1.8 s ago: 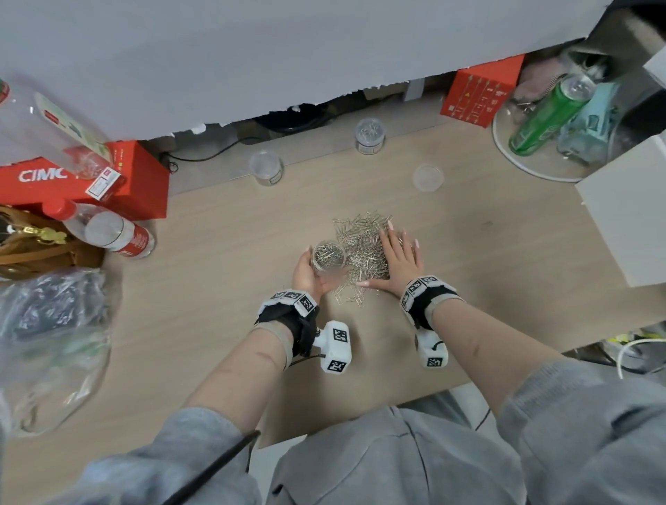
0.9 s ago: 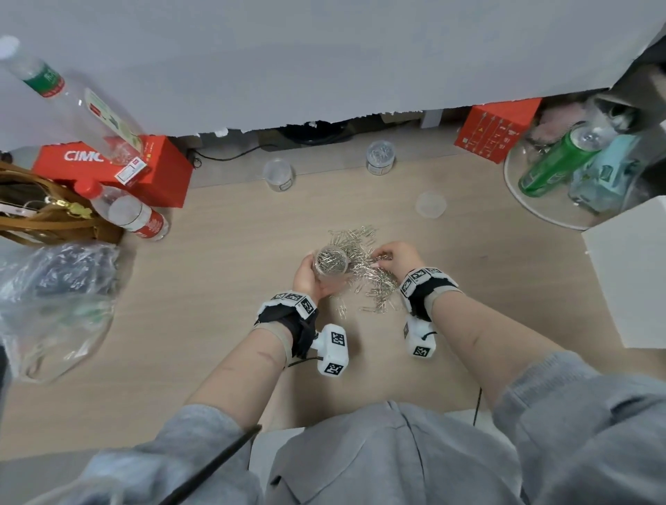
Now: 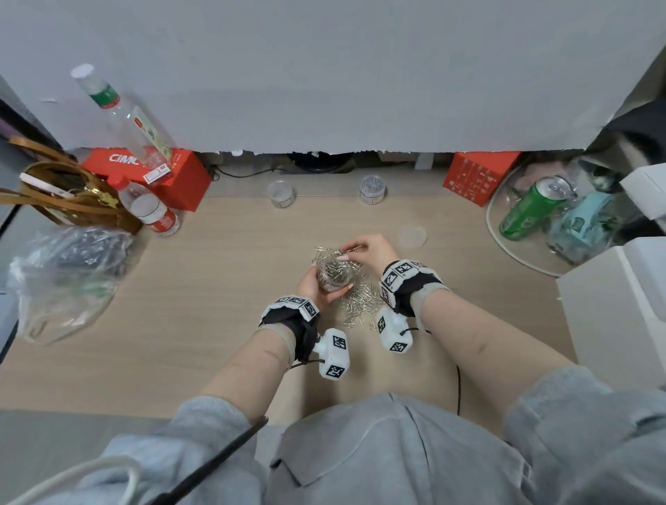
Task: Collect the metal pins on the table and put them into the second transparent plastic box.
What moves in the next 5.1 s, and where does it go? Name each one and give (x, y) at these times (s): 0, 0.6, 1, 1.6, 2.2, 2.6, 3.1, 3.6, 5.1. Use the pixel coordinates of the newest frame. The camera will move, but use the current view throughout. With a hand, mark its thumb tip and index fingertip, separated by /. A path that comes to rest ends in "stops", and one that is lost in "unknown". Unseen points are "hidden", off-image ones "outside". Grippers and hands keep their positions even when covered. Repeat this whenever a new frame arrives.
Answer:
small round clear plastic box: (334, 274) (331, 274) (333, 266) (341, 262) (342, 264) (346, 264) (349, 263) (326, 275) (318, 267)
left hand: (324, 265)/(335, 264) (323, 264)/(339, 266) (324, 259)/(338, 260) (329, 236)/(350, 248) (335, 246)/(339, 243) (336, 245)/(342, 242) (339, 244)/(357, 248) (310, 256)/(331, 263) (308, 252)/(314, 255)
right hand: (342, 258)/(339, 250) (335, 266)/(324, 260) (340, 253)/(331, 248) (355, 225)/(343, 226) (366, 229)/(356, 224) (354, 246)/(350, 241) (354, 244)/(349, 241) (373, 265)/(376, 257) (361, 272)/(357, 264)

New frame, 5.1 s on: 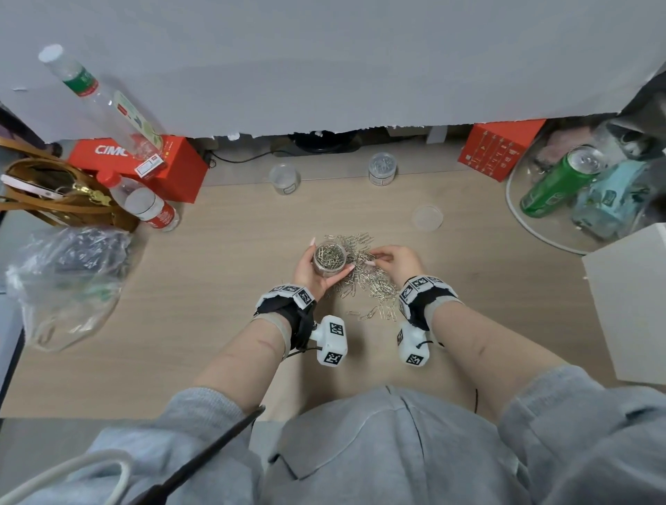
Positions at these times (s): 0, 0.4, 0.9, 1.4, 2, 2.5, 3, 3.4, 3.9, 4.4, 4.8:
small round clear plastic box: (330, 257) (351, 266) (358, 269) (360, 269) (367, 267) (345, 264) (336, 269) (318, 266) (316, 262) (325, 257) (319, 253)
left hand: (318, 242)/(324, 244) (342, 251)/(350, 253) (349, 254)/(360, 257) (337, 226)/(336, 224) (357, 252)/(373, 254) (330, 246)/(354, 251) (318, 249)/(340, 255) (302, 248)/(320, 255) (301, 240)/(318, 248) (310, 235)/(332, 242) (301, 233)/(325, 241)
right hand: (376, 261)/(370, 252) (390, 262)/(385, 250) (384, 259)/(374, 248) (377, 258)/(367, 248) (431, 267)/(470, 253) (380, 259)/(389, 235) (376, 284)/(379, 259) (381, 281)/(374, 273) (374, 259)/(369, 254) (332, 252)/(321, 243) (333, 237)/(331, 223)

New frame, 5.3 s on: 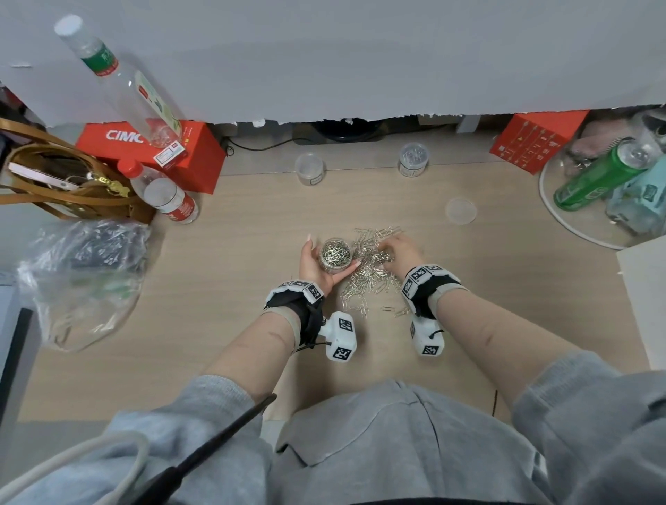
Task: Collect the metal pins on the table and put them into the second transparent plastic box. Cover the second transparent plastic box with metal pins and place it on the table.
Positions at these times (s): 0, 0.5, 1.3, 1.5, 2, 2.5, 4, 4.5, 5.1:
small round clear plastic box: (335, 255) (337, 253) (346, 253) (353, 252) (376, 244) (402, 239) (360, 243) (357, 240) (364, 227)
round clear plastic lid: (461, 210) (461, 210) (461, 210) (461, 210) (460, 210) (449, 211) (362, 235) (358, 232) (368, 218)
left hand: (316, 234)/(332, 242) (319, 233)/(335, 240) (329, 231)/(352, 239) (335, 230)/(356, 237) (362, 219)/(394, 236) (383, 218)/(413, 228) (363, 240)/(370, 237) (337, 219)/(366, 229) (354, 214)/(373, 213)
right hand: (381, 266)/(378, 251) (387, 252)/(381, 249) (355, 248)/(345, 242) (365, 236)/(359, 231) (459, 214)/(461, 209) (437, 219)/(449, 189) (367, 260)/(356, 220) (346, 235)/(376, 217) (359, 219)/(373, 207)

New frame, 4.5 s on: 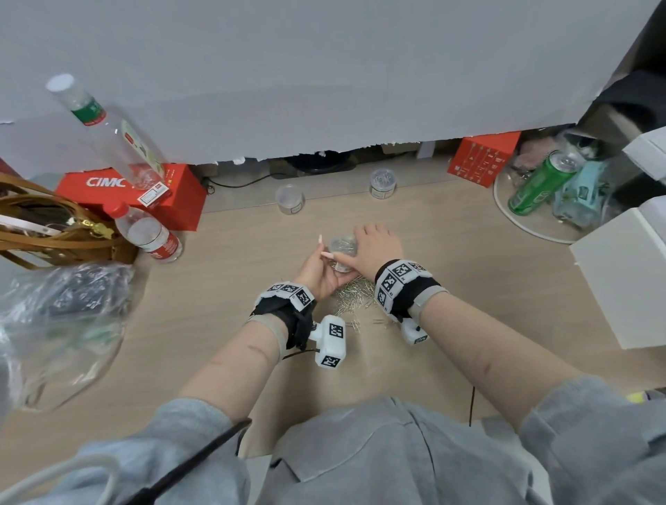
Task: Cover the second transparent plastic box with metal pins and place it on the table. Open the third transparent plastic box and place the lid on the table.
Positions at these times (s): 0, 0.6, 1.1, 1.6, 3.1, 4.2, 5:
small round clear plastic box: (342, 257) (347, 244) (363, 229) (355, 199) (354, 189) stops
round clear plastic lid: (342, 249) (350, 235) (353, 211) (355, 191) (354, 185) stops
small round clear plastic box: (290, 199) (290, 199) (290, 199) (290, 199) (288, 197) (313, 256) (346, 251)
round clear plastic lid: (289, 195) (289, 195) (289, 195) (289, 195) (288, 194) (313, 253) (346, 247)
left hand: (322, 239)/(349, 246) (336, 233)/(354, 230) (355, 214)/(361, 214) (360, 198)/(358, 198) (303, 195)/(309, 185) (324, 270)/(308, 239) (345, 264)/(333, 217)
right hand: (332, 252)/(357, 234) (342, 236)/(353, 225) (364, 207)/(370, 212) (375, 189)/(368, 193) (366, 217)/(356, 205) (359, 252)/(355, 234) (334, 259)/(346, 232)

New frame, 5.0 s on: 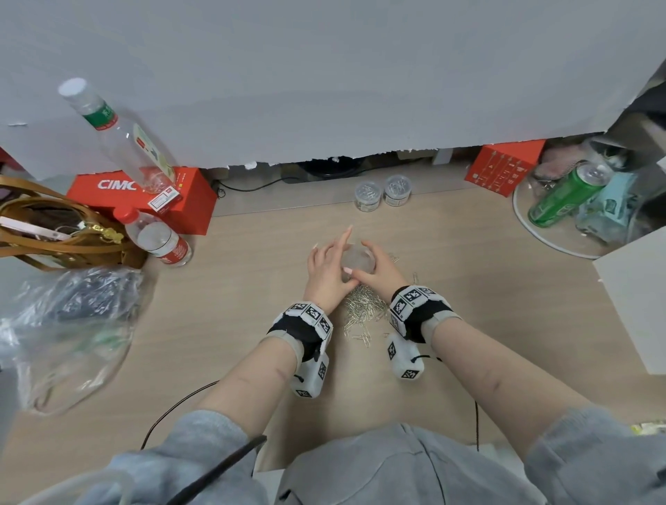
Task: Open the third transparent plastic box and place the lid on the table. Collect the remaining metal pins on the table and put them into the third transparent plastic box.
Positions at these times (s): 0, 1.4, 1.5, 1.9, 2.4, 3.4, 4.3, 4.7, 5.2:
small round clear plastic box: (358, 261) (397, 242) (395, 244) (389, 248) (389, 242) (353, 229) (361, 232) stops
round clear plastic lid: (358, 257) (393, 232) (393, 234) (403, 227) (414, 218) hidden (435, 232) stops
pile of metal pins: (363, 304) (363, 304) (363, 304) (363, 304) (363, 304) (363, 304) (367, 300) (387, 311) (392, 307)
left hand: (357, 275)/(346, 227) (376, 224)/(413, 249) (373, 225)/(413, 248) (369, 224)/(406, 244) (370, 223)/(404, 248) (340, 207)/(352, 227) (345, 248)/(342, 244) (371, 280)/(378, 276) (357, 304)/(342, 285)
right hand: (345, 270)/(359, 242) (391, 234)/(397, 230) (387, 234)/(391, 226) (394, 235)/(378, 219) (423, 205)/(409, 201) (425, 213)/(434, 200) (375, 280)/(368, 257) (396, 295)/(380, 286) (430, 292)/(434, 273)

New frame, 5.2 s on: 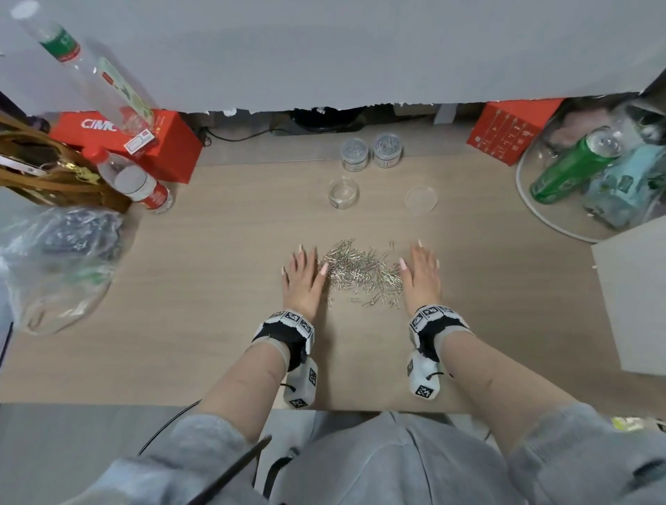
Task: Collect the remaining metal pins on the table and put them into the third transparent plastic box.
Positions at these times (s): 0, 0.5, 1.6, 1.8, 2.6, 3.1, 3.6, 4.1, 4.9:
pile of metal pins: (362, 273) (353, 269) (351, 263) (351, 263) (351, 263) (349, 258) (361, 250) (362, 253) (366, 230)
left hand: (325, 267)/(314, 246) (349, 278)/(336, 241) (335, 247)/(327, 222) (319, 246)/(320, 244) (339, 280)/(328, 237) (344, 291)/(330, 246) (360, 273)/(349, 241) (367, 268)/(352, 251) (371, 245)/(362, 233)
right hand: (402, 261)/(412, 242) (374, 257)/(390, 237) (387, 245)/(398, 235) (397, 253)/(399, 248) (367, 269)/(394, 244) (342, 284)/(377, 244) (354, 269)/(361, 231) (360, 265)/(365, 249) (363, 235)/(362, 230)

